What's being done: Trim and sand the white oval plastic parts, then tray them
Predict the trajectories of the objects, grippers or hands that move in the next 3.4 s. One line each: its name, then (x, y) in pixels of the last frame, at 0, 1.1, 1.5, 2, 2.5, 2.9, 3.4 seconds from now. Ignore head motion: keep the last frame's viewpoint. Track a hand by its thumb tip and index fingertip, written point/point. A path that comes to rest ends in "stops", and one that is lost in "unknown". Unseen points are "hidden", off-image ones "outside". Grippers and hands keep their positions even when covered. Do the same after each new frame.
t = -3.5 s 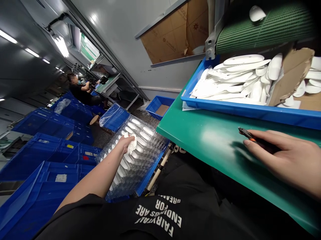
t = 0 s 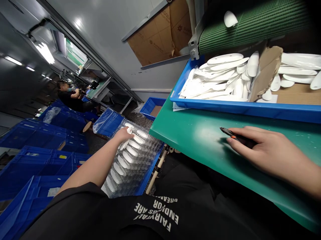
black-handled cutting pliers: (236, 137) (236, 137) (237, 137) (237, 136) (246, 135) (243, 135) (242, 136)
bunch of white oval plastic parts: (130, 131) (131, 131) (131, 131) (132, 135) (136, 152) (135, 133) (134, 133)
left hand: (133, 134)/(130, 131) (134, 135)/(131, 131) (133, 134)/(131, 131) (137, 139)/(136, 133) (140, 142)/(140, 139) (134, 123)/(134, 124) (133, 123)/(132, 123)

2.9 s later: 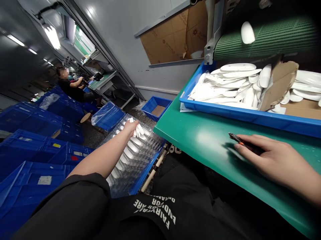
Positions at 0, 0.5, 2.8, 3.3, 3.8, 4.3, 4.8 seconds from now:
black-handled cutting pliers: (245, 143) (244, 144) (227, 148) (227, 148) hidden hidden hidden
bunch of white oval plastic parts: (137, 129) (136, 128) hidden hidden (34, 210) outside (13, 235)
clear plastic blister tray: hidden hidden hidden hidden (152, 110) (97, 107) (107, 131)

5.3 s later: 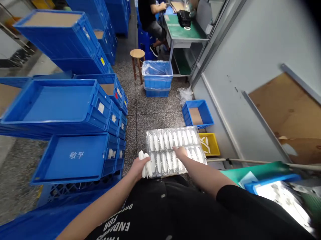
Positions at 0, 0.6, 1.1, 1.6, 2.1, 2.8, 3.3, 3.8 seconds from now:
bunch of white oval plastic parts: (145, 164) (150, 141) (152, 137) (152, 135) (156, 135) (160, 135) stops
clear plastic blister tray: (175, 151) (177, 148) (178, 148) (179, 148) (180, 148) (181, 147) stops
left hand: (149, 156)/(149, 157) (152, 138)/(149, 138) (155, 135)/(151, 134) (156, 134)/(152, 135) (160, 134)/(157, 134) (164, 136)/(160, 134) (167, 136)/(163, 135) (166, 137)/(162, 135)
right hand: (174, 149)/(177, 149) (182, 159)/(183, 159) (199, 162)/(200, 163) (200, 164)/(201, 166) (200, 166)/(201, 168) (203, 165)/(203, 168) stops

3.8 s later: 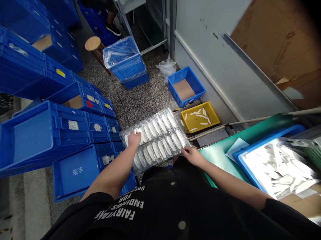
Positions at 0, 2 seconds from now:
left hand: (140, 133)/(137, 132) (155, 122)/(152, 121)
right hand: (180, 151)/(183, 153) (187, 146)/(189, 148)

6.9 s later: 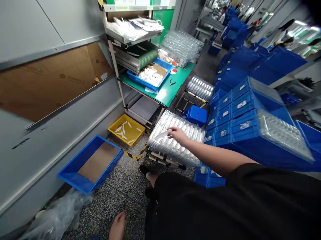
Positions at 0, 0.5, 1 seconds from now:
clear plastic blister tray: (177, 135) (184, 135) (189, 134)

